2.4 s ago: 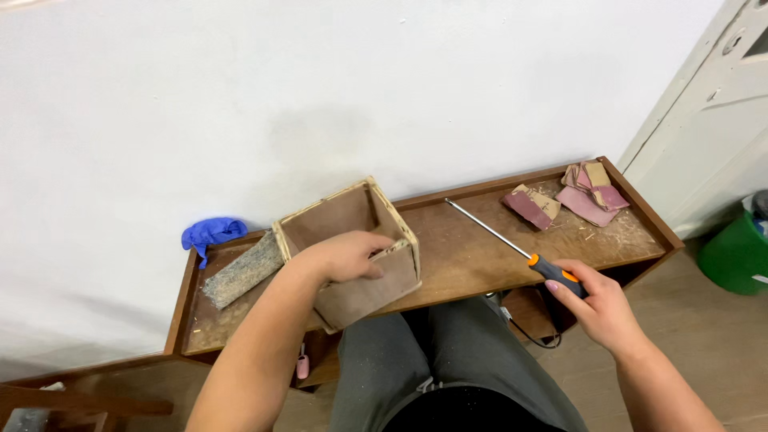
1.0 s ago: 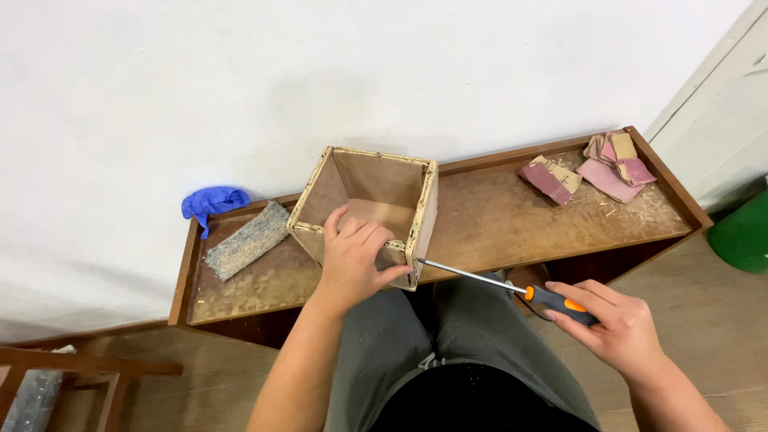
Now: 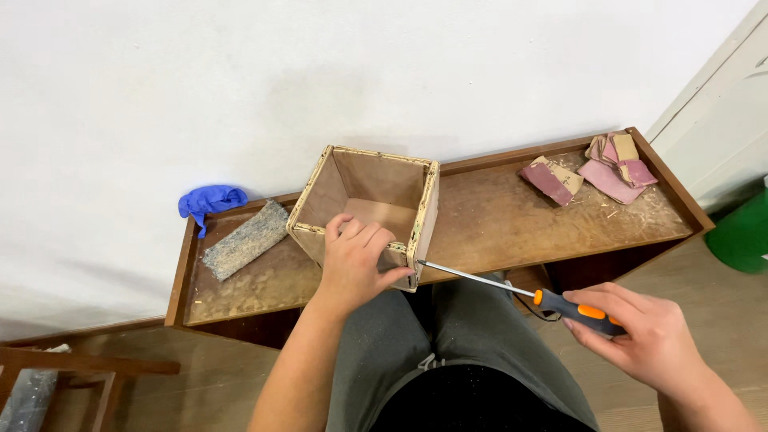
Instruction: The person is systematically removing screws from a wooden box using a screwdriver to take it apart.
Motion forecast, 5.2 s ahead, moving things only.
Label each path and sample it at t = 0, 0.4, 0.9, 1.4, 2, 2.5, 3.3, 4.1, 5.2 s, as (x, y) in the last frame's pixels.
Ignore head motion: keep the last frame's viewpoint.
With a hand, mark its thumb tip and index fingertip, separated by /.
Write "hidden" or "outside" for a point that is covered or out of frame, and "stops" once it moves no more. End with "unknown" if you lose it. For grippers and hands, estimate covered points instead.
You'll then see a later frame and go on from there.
left hand: (414, 271)/(387, 248) (414, 271)/(388, 248) (416, 272)/(388, 249) (416, 271)/(390, 249) (416, 257)/(423, 253) (407, 263)/(418, 257) (415, 260)/(411, 241) stops
right hand: (568, 324)/(570, 301) (569, 317)/(565, 297) (571, 312)/(575, 298) (562, 310)/(569, 289) (578, 311)/(561, 294) (580, 314)/(563, 295) (579, 314)/(564, 295) (576, 308)/(556, 295) (568, 316)/(564, 291)

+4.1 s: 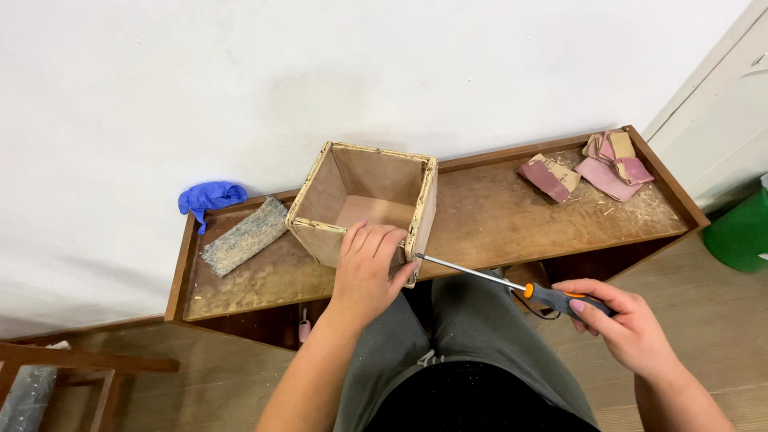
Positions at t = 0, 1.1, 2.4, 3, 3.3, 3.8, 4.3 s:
right hand: (575, 304)/(554, 291) (567, 312)/(562, 286) (570, 304)/(557, 290) (572, 298)/(562, 283) (572, 304)/(567, 280) (569, 312)/(561, 285) (558, 301)/(567, 280)

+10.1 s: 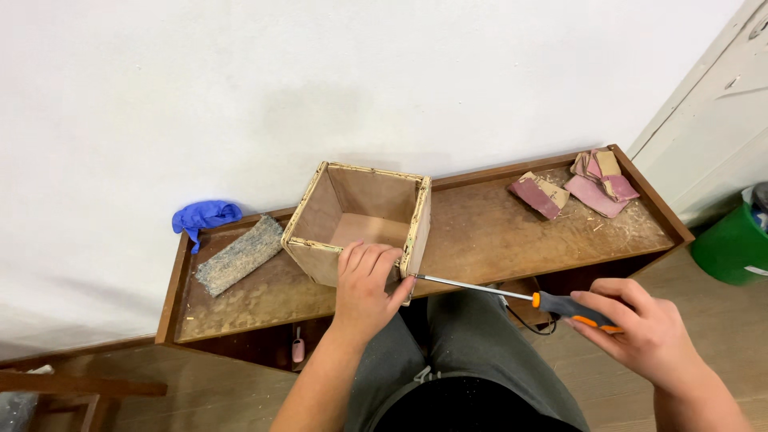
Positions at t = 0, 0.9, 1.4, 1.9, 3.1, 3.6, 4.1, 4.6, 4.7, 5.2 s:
screwdriver with grey and orange handle: (535, 300) (536, 300) (539, 299) (504, 233) (487, 232) (487, 232) (487, 232) (487, 232) (487, 232) (511, 242)
small metal screw: (415, 275) (415, 276) (415, 276) (414, 274) (413, 276) (413, 277) (495, 212) (501, 217) (503, 218) (509, 223)
right hand: (575, 319)/(579, 295) (570, 318)/(569, 293) (580, 306)/(573, 296) (519, 255)/(528, 238) (414, 277)/(415, 274) (416, 281)/(423, 280) (496, 217)/(501, 212) (505, 225)/(510, 221) (499, 236)/(506, 229) (524, 261)/(525, 248)

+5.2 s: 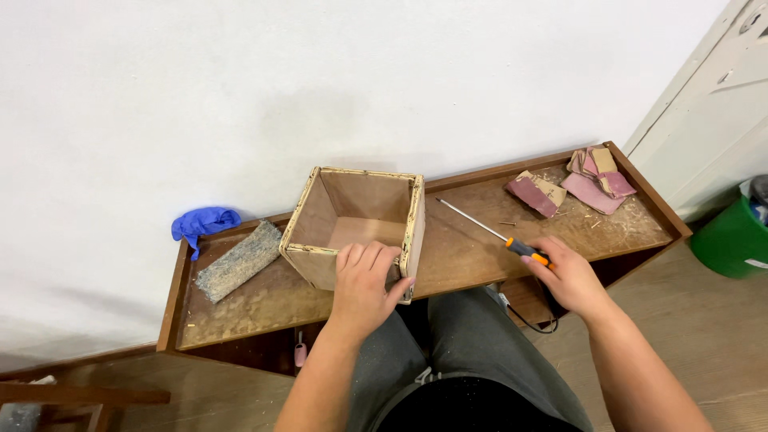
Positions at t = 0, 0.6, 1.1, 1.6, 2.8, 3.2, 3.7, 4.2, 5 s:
screwdriver with grey and orange handle: (509, 242) (520, 275) (517, 280) (516, 282) (515, 284) (513, 310) (511, 316) (509, 313) (512, 310)
right hand: (523, 260)/(524, 247) (540, 294)/(533, 280) (534, 300)/(531, 284) (534, 302)/(529, 286) (533, 304)/(527, 292) (538, 321)/(524, 318) (536, 323)/(520, 324) (535, 318)/(518, 322) (536, 312)/(520, 319)

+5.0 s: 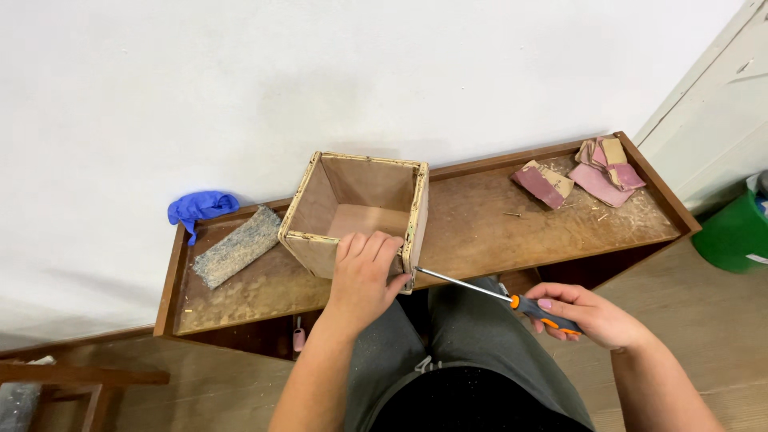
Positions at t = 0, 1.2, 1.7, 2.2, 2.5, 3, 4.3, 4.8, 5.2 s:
right hand: (538, 304)/(521, 310) (541, 306)/(528, 317) (538, 312)/(539, 292) (546, 306)/(540, 295) (541, 306)/(547, 293) (556, 302)/(538, 309) (545, 310)/(527, 314) (544, 311)/(532, 296) (545, 318)/(544, 298)

